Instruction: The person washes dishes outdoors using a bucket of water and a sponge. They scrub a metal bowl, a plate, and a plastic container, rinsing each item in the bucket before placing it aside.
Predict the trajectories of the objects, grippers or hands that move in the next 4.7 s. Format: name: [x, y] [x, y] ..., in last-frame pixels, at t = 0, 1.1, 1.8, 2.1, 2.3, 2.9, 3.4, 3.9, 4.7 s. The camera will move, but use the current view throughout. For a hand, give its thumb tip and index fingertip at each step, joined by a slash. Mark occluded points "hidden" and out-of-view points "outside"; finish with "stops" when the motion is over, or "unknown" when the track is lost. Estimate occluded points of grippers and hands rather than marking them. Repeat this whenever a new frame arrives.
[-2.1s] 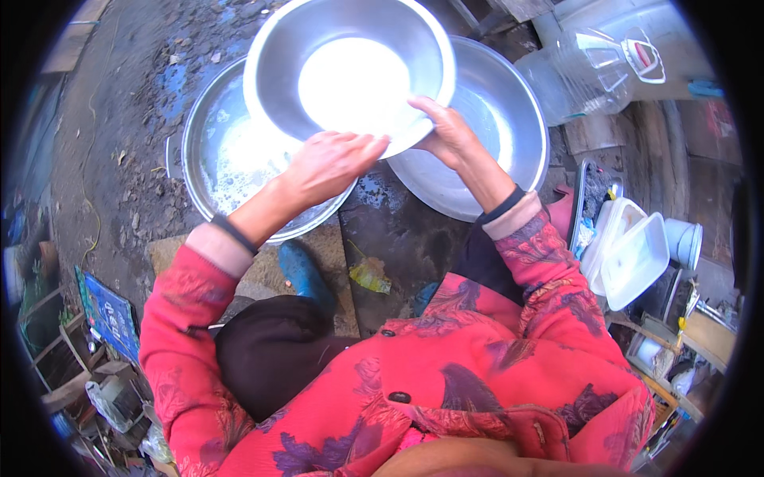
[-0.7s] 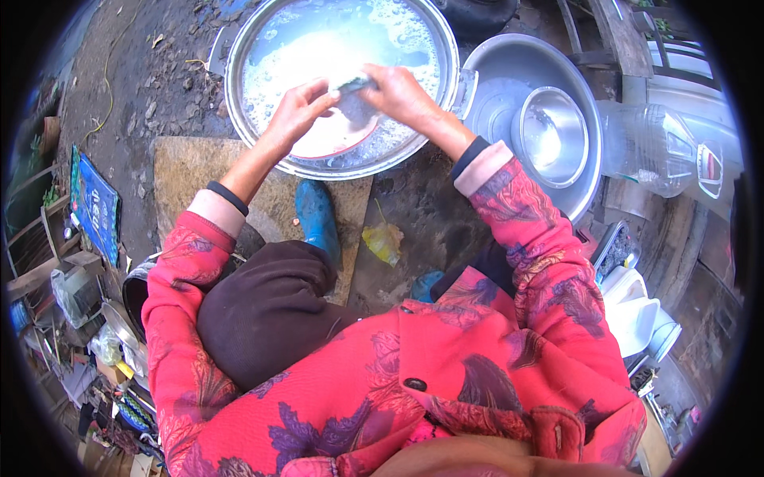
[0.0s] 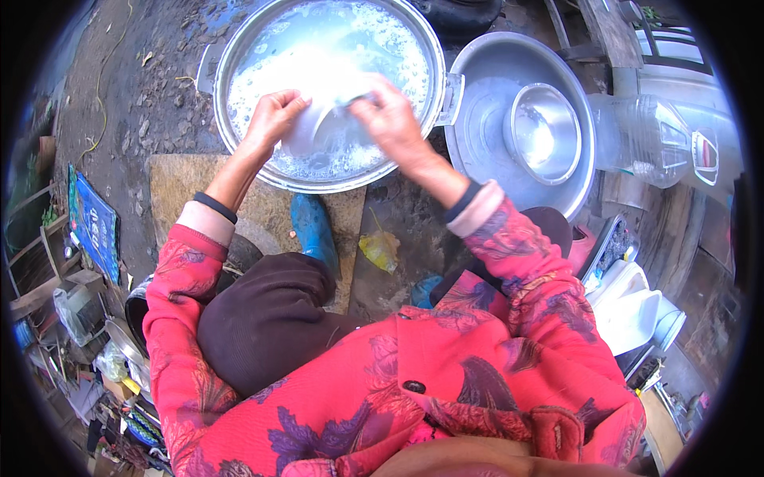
white dish with red pattern: [325, 105] [298, 79] [275, 79] [274, 79] [276, 81] [281, 69] [307, 87] [320, 88] [307, 99]
grey-white dishcloth: [350, 105] [350, 37] [351, 81] [345, 72] [351, 74] [365, 71] [377, 69] hidden hidden
left hand: [308, 99]/[314, 103] [247, 83]/[255, 76] [237, 93]/[243, 83] [225, 104]/[233, 91] [228, 104]/[235, 91] [281, 109]/[277, 96] [271, 112]/[276, 92] [256, 86]/[269, 78] [264, 112]/[288, 103]
right hand: [351, 108]/[343, 88] [346, 35]/[341, 27] [291, 109]/[283, 91] [309, 114]/[300, 93] [364, 85]/[358, 73] [238, 136]/[219, 118] [340, 20]/[334, 22] [349, 28]/[344, 39] [304, 139]/[276, 129]

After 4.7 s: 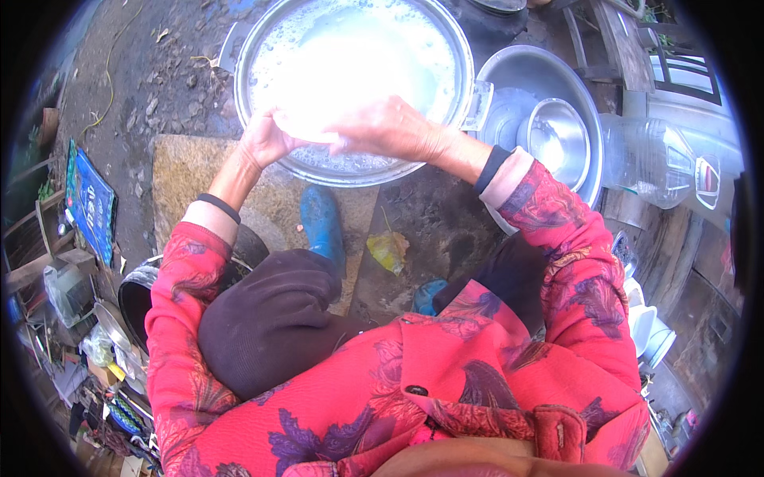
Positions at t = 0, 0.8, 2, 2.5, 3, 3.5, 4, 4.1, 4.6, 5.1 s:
white dish with red pattern: [334, 89] [346, 88] [337, 83] [336, 90] [335, 89] [331, 88] [340, 88] [343, 96] [363, 136] [360, 122]
grey-white dishcloth: hidden hidden hidden hidden hidden hidden hidden [339, 123] [338, 125] [385, 102]
left hand: [288, 97]/[313, 91] [283, 84]/[304, 83] [276, 83]/[296, 82] [276, 85]/[293, 83] [275, 78]/[293, 77] [276, 80]/[290, 75] [279, 73]/[295, 68] [286, 75]/[301, 69] [307, 95]/[324, 94] [305, 90]/[320, 84]
right hand: [336, 127]/[309, 113] [331, 128]/[324, 125] [327, 157]/[317, 134] [346, 147]/[333, 133] [346, 144]/[326, 132] [334, 136]/[317, 123] [354, 139]/[336, 121] [347, 116]/[334, 95] [328, 98]/[309, 72] [401, 77]/[399, 79]

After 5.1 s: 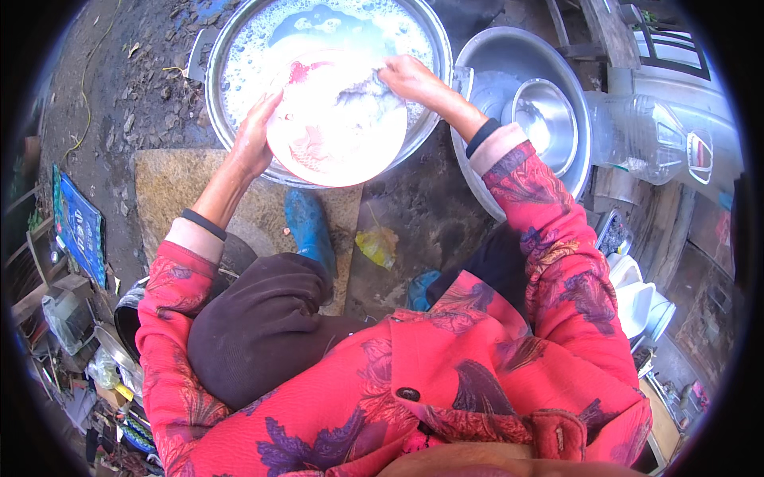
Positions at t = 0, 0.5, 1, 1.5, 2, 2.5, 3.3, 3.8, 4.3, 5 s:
white dish with red pattern: [337, 119] [337, 114] [354, 148] [355, 149] [357, 157] [357, 153] [333, 115] [338, 105] [345, 103] [345, 99]
grey-white dishcloth: [362, 95] [358, 94] [361, 121] [360, 122] [360, 125] [364, 118] [371, 83] [351, 74] [352, 79] [355, 72]
left hand: [277, 92]/[292, 83] [284, 88]/[299, 83] [301, 110]/[309, 105] [301, 112]/[312, 105] [303, 123]/[315, 105] [302, 126]/[315, 109] [291, 114]/[294, 89] [291, 115]/[296, 82] [295, 117]/[296, 83] [305, 118]/[301, 84]
right hand: [377, 69]/[375, 70] [375, 62]/[369, 59] [308, 84]/[297, 76] [308, 91]/[304, 85] [304, 100]/[303, 93] [312, 89]/[313, 86] [382, 73]/[389, 83] [357, 56]/[353, 54] [338, 41]/[342, 39] [354, 65]/[352, 48]

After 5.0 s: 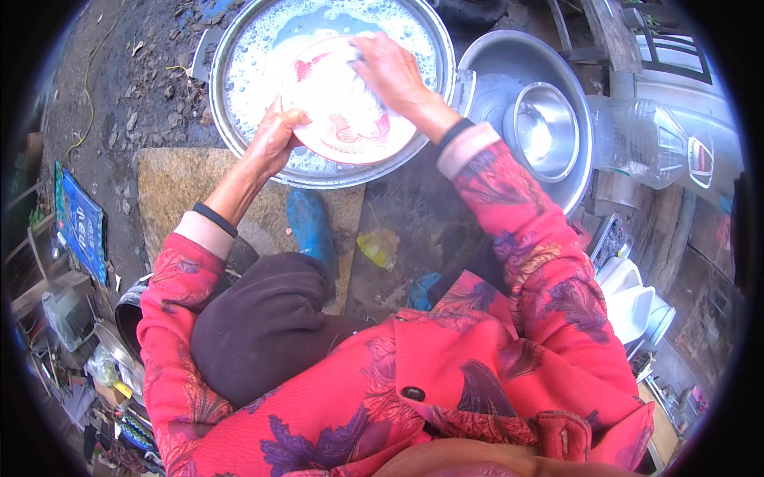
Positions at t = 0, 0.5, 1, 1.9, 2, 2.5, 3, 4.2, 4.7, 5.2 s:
white dish with red pattern: [349, 101] [338, 100] [350, 104] [344, 94] [337, 94] [312, 96] [312, 100] [337, 121] [330, 108] [339, 117]
grey-white dishcloth: [358, 74] [345, 64] [301, 85] [291, 93] [282, 109] [362, 98] [346, 51] [311, 109] [365, 95] [383, 104]
left hand: [308, 120]/[305, 85] [298, 127]/[298, 90] [280, 92]/[295, 90] [269, 87]/[291, 90] [265, 89]/[286, 92] [252, 77]/[265, 75] [244, 83]/[265, 87] [281, 96]/[294, 97] [280, 98]/[286, 93] [291, 100]/[298, 93]
right hand: [358, 67]/[356, 50] [347, 58]/[341, 51] [300, 99]/[293, 88] [290, 100]/[285, 87] [282, 122]/[273, 106] [370, 111]/[365, 109] [355, 55]/[351, 42] [297, 86]/[295, 80] [344, 52]/[344, 39] [346, 51]/[343, 45]

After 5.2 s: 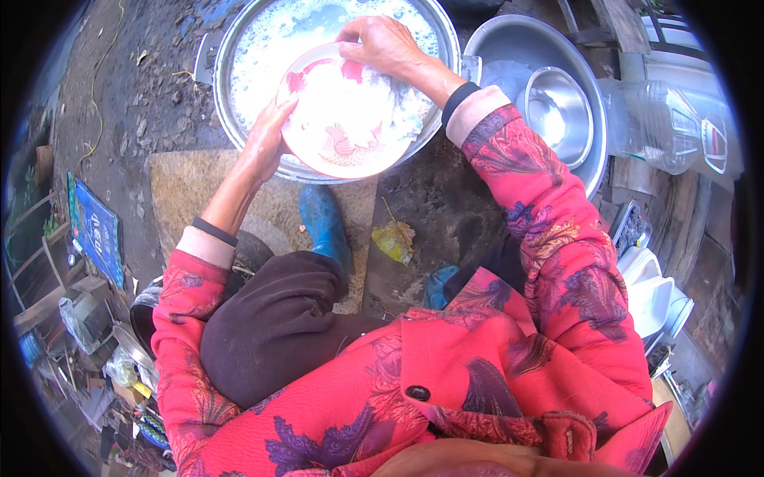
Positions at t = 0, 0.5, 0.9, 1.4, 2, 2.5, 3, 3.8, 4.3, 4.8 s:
white dish with red pattern: [344, 111] [330, 101] [348, 115] [359, 85] [297, 54] [258, 12] [532, 115] [508, 129] [496, 127] [496, 127]
grey-white dishcloth: [388, 95] [370, 86] [301, 83] [406, 117] [426, 103] [424, 124] [572, 161] [557, 151] [431, 93] [314, 80]
black plastic bucket: [146, 312] [146, 312] [146, 312] [146, 312] [146, 312] [146, 312] [146, 312] [146, 312] [146, 312] [205, 309]
left hand: [294, 97]/[301, 90] [278, 93]/[288, 89] [279, 95]/[297, 98] [317, 87]/[320, 53] [250, 80]/[248, 67] [200, 42]/[187, 20] [514, 63]/[508, 36] [492, 111]/[485, 97] [68, 283]/[67, 263] [189, 375]/[190, 371]
right hand: [346, 45]/[343, 39] [377, 90]/[370, 72] [311, 86]/[302, 73] [425, 121]/[422, 110] [435, 110]/[441, 101] [441, 134]/[441, 127] [571, 173]/[579, 167] [560, 154]/[568, 153] [452, 83]/[456, 76] [263, 211]/[255, 195]

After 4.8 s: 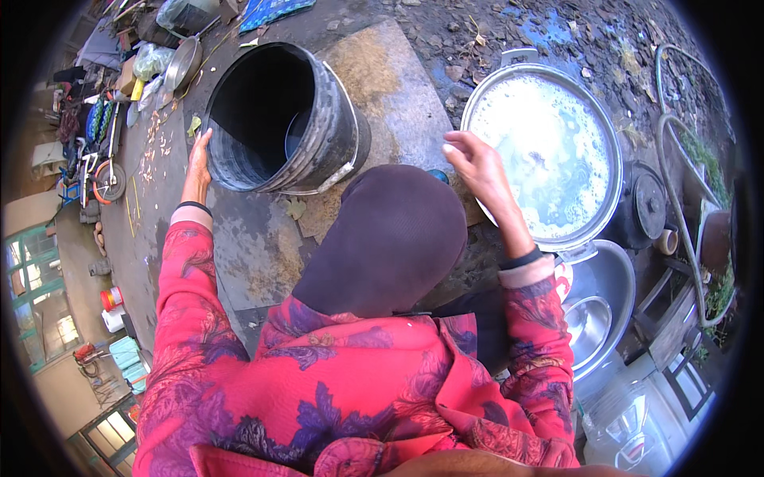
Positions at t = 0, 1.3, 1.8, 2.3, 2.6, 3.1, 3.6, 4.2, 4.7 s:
black plastic bucket: [284, 122] [384, 84] [420, 73] [420, 74] [430, 74] [460, 33] outside [291, 66] outside
left hand: [211, 127]/[208, 127] [295, 17]/[310, 8] outside outside outside outside outside [133, 92]/[146, 105] unknown
right hand: [446, 151]/[449, 139] [442, 139]/[438, 133] [452, 144]/[438, 137] [445, 146]/[430, 137] [450, 144]/[437, 139] [484, 124]/[468, 115] [494, 72]/[504, 84] [352, 47]/[310, 82] [657, 71]/[627, 54]

